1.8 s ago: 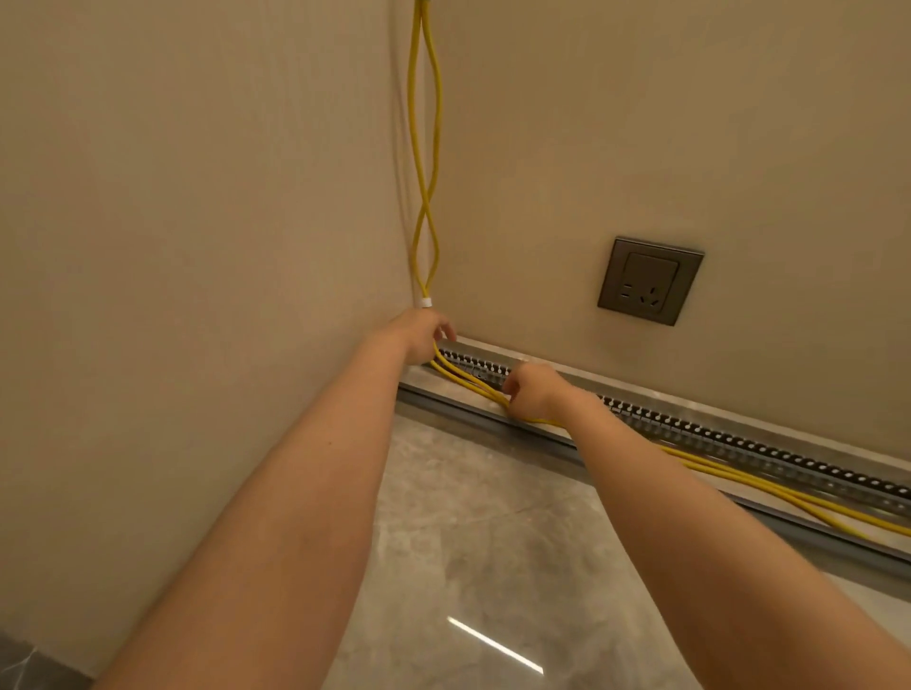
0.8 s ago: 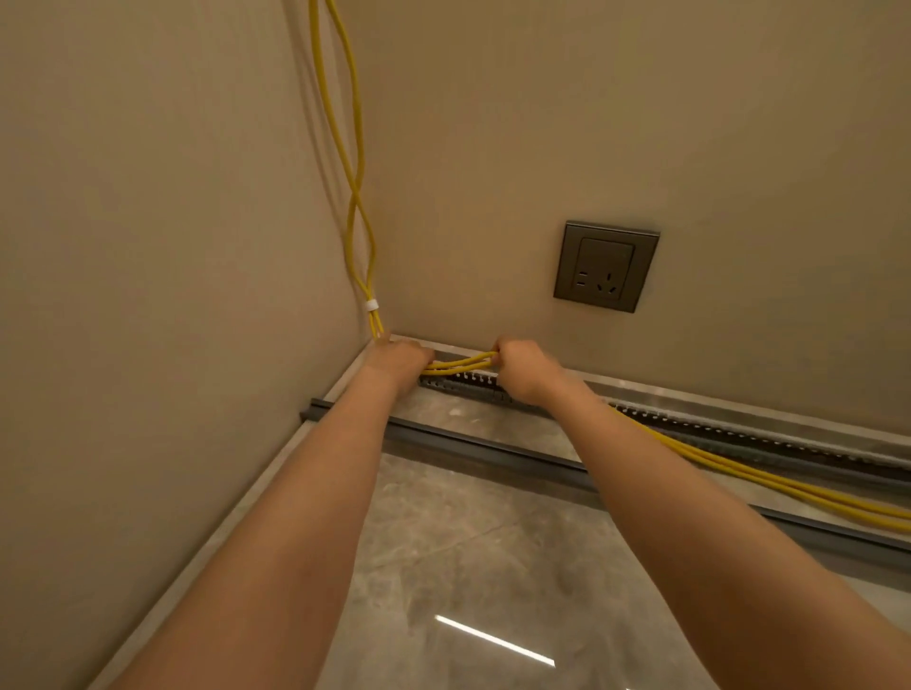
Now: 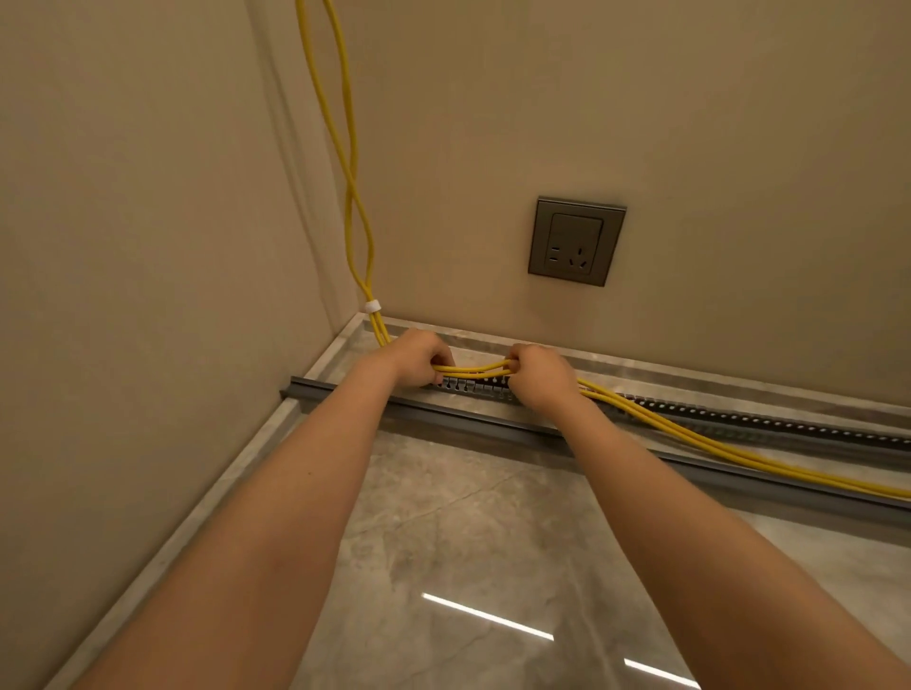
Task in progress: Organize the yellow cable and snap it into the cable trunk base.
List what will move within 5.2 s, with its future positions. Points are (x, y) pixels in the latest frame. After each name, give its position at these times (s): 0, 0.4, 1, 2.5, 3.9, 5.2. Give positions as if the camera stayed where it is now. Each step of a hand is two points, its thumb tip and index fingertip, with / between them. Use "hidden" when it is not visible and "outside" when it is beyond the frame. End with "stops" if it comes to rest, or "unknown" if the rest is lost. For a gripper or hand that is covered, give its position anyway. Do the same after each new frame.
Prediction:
yellow cable bundle: (473, 371) (463, 364) (468, 379) (578, 395) (567, 400) (575, 402)
gray slotted cable trunk base: (740, 425) (733, 421) (727, 420) (749, 427) (800, 434) (809, 434)
left hand: (441, 376)/(452, 367) (414, 357)/(430, 351) (424, 368)/(440, 360) (465, 382)/(492, 372) (528, 380)/(530, 373) (632, 417)/(635, 398)
right hand: (515, 365)/(509, 369) (507, 366)/(492, 347) (498, 373)/(479, 366) (498, 400)/(486, 382) (593, 415)/(589, 403) (687, 439)/(649, 401)

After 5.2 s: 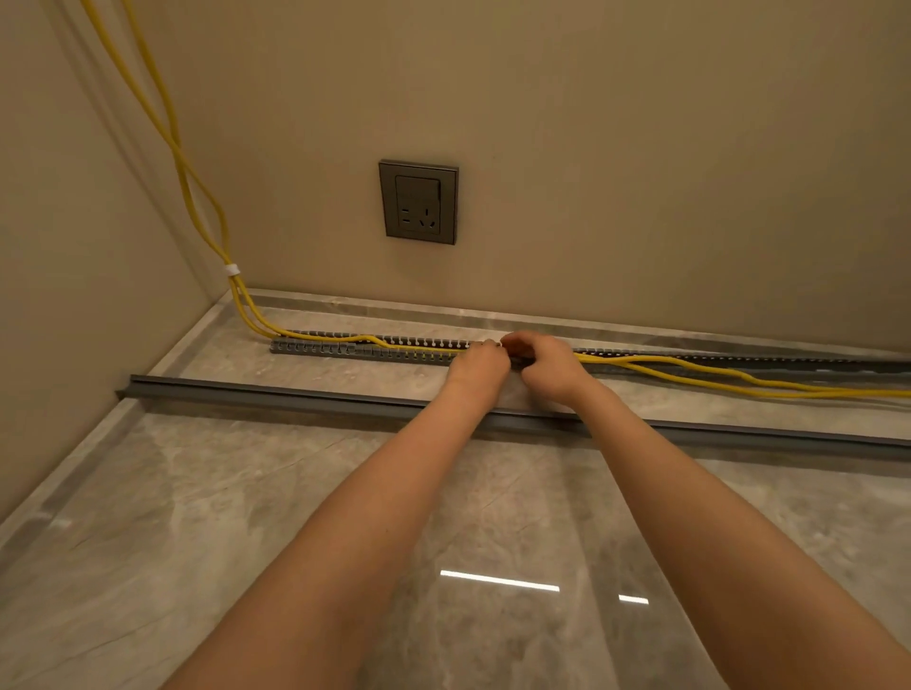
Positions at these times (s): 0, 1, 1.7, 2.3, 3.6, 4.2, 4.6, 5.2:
yellow cable bundle: (434, 351) (533, 355) (594, 358) (612, 366) (692, 363) (820, 378) (743, 369) (763, 368)
gray slotted cable trunk base: (626, 360) (639, 365) (602, 363) (617, 367) (680, 372) (629, 367) (641, 368) (630, 367)
left hand: (483, 360)/(491, 344) (481, 360)/(486, 351) (565, 375)/(560, 356) (567, 375)/(558, 362) (651, 387)/(635, 386) (695, 387)/(674, 362) (727, 394)/(706, 373) (724, 399)/(748, 355)
right hand: (530, 374)/(503, 346) (577, 379)/(565, 348) (627, 375)/(606, 344) (652, 383)/(643, 380) (749, 360)/(727, 352) (745, 381)/(721, 368) (775, 377)/(749, 352) (808, 366)/(785, 357)

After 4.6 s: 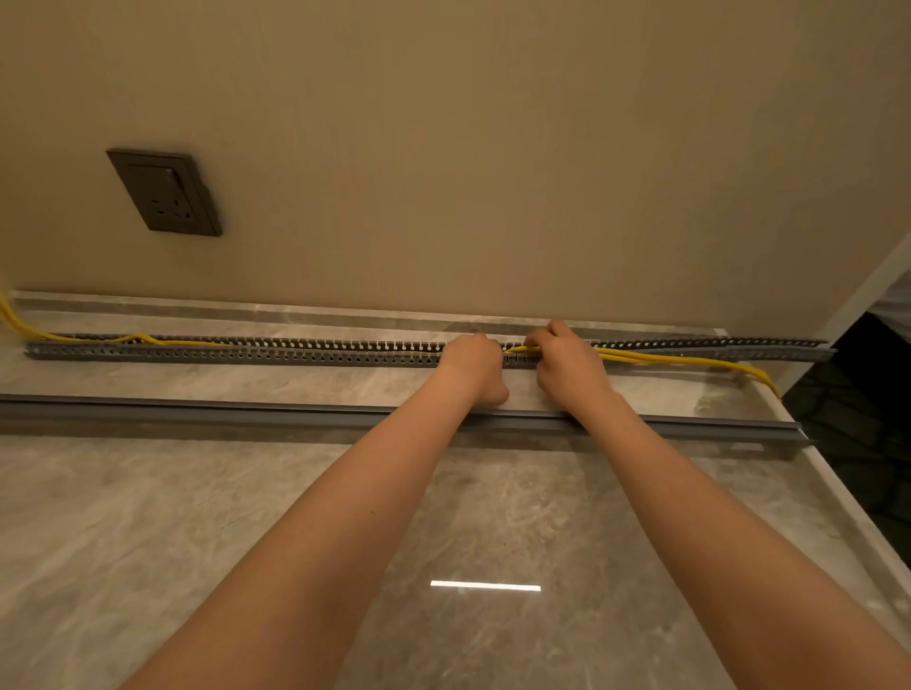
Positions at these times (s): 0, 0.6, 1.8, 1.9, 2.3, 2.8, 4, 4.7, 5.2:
yellow cable bundle: (517, 350) (537, 349) (473, 355) (475, 354) (486, 355) (480, 355) (481, 368) (457, 387) (462, 387)
gray slotted cable trunk base: (420, 354) (413, 354) (416, 356) (414, 355) (420, 356) (415, 356) (430, 372) (407, 392) (412, 391)
left hand: (493, 375)/(485, 356) (496, 380)/(528, 336) (548, 374)/(545, 363) (552, 372)/(561, 349) (561, 378)/(607, 325) (561, 376)/(587, 335) (598, 354)/(604, 351) (582, 368)/(594, 362) (586, 377)/(596, 376)
right hand: (545, 357)/(530, 333) (575, 343)/(562, 337) (574, 362)/(558, 338) (603, 357)/(583, 330) (642, 344)/(624, 330) (638, 341)/(627, 337) (710, 373)/(688, 352) (709, 394)/(691, 382) (681, 400)/(684, 397)

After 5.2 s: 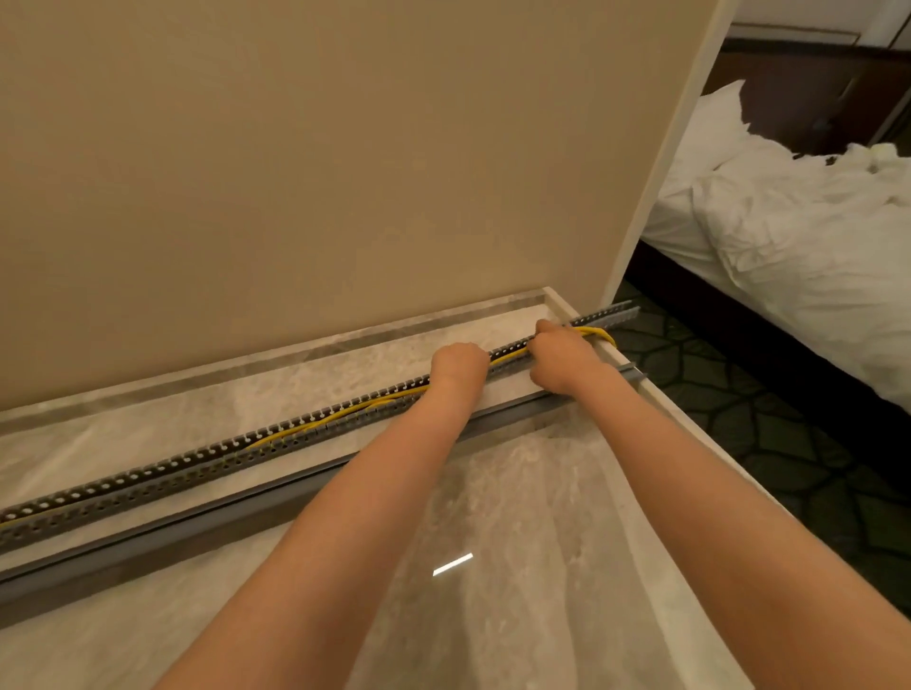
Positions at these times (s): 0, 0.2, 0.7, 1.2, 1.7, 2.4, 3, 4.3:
yellow cable bundle: (344, 413) (357, 409) (417, 396) (429, 380) (424, 370) (416, 377) (425, 374) (440, 371)
gray slotted cable trunk base: (292, 437) (331, 427) (410, 397) (418, 379) (421, 372) (414, 391) (431, 385) (449, 379)
left hand: (457, 365)/(465, 360) (481, 359)/(484, 354) (545, 337)/(549, 312) (543, 323)/(537, 316) (537, 312)/(535, 306) (523, 322)/(535, 319) (565, 320)/(566, 313) (559, 319)/(561, 310)
right hand: (537, 359)/(538, 355) (548, 348)/(530, 343) (589, 339)/(556, 311) (591, 328)/(581, 317) (584, 328)/(594, 321) (578, 313)/(584, 312) (577, 316)/(586, 303) (638, 291)/(621, 278)

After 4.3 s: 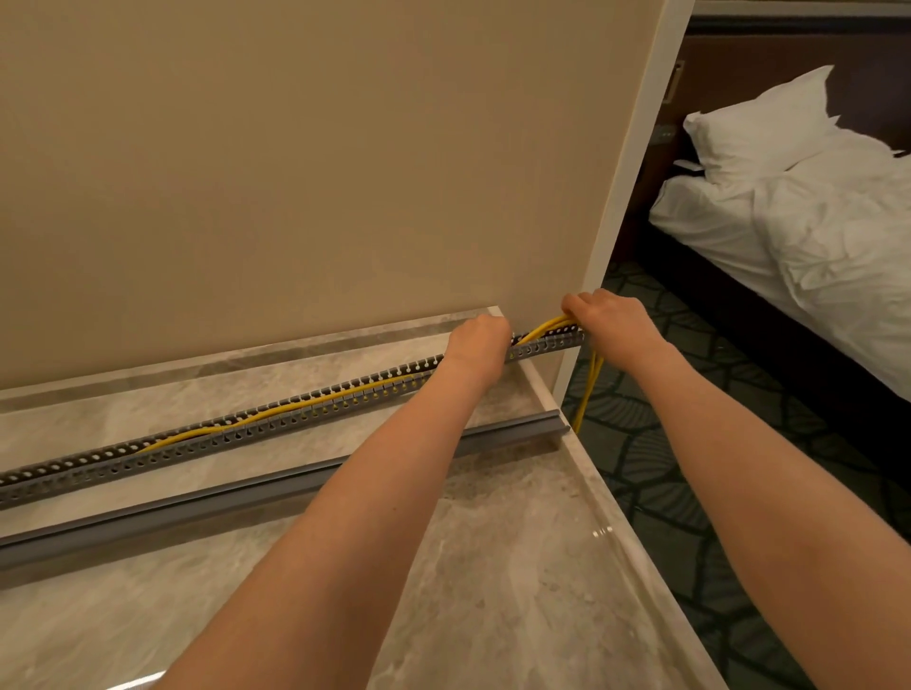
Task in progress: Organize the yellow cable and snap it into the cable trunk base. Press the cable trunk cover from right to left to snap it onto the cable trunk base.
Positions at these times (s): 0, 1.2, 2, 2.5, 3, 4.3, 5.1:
yellow cable bundle: (306, 404) (290, 410) (231, 427) stops
gray slotted cable trunk base: (285, 420) (277, 422) (205, 449) (205, 449) (205, 449) (263, 422) (240, 432)
long gray cable trunk cover: (278, 489) (278, 489) (235, 468) (237, 436) (243, 405) (274, 397) (256, 390)
left hand: (483, 347)/(494, 336) (474, 360)/(507, 343) (468, 440)/(450, 424) (454, 381)/(471, 362) (486, 344)/(493, 329) (501, 349)/(486, 325) (467, 360)/(461, 325)
right hand: (590, 319)/(572, 302) (554, 365)/(545, 333) (472, 452)/(467, 427) (509, 367)/(506, 350) (547, 304)/(539, 308) (563, 305)/(559, 330) (527, 319)/(525, 333)

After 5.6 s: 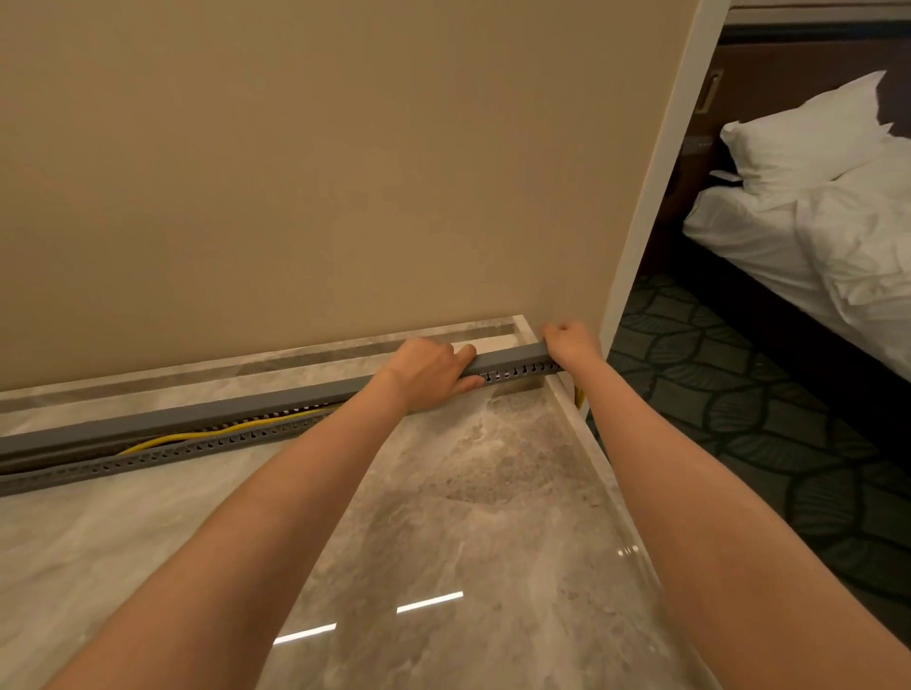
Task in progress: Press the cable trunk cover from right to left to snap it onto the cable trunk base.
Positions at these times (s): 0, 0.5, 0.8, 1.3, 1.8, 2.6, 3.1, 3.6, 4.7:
gray slotted cable trunk base: (256, 432) (260, 435) (266, 436) (269, 435) (270, 432) (322, 421) (327, 419) (330, 419) (288, 432)
long gray cable trunk cover: (270, 401) (274, 404) (279, 407) (282, 409) (282, 410) (317, 405) (323, 405) (326, 404) (294, 400)
left hand: (481, 372)/(460, 348) (485, 368)/(471, 343) (486, 373)/(473, 356) (482, 377)/(470, 363) (479, 378)/(465, 367) (525, 353)/(531, 374) (525, 354)/(531, 377) (522, 353)/(530, 377) (520, 377)/(513, 362)
right hand: (546, 326)/(539, 352) (557, 332)/(550, 353) (568, 338)/(555, 354) (556, 328)/(552, 354) (560, 338)/(556, 363) (564, 341)/(560, 356) (552, 341)/(546, 362) (553, 340)/(550, 360) (551, 319)/(543, 352)

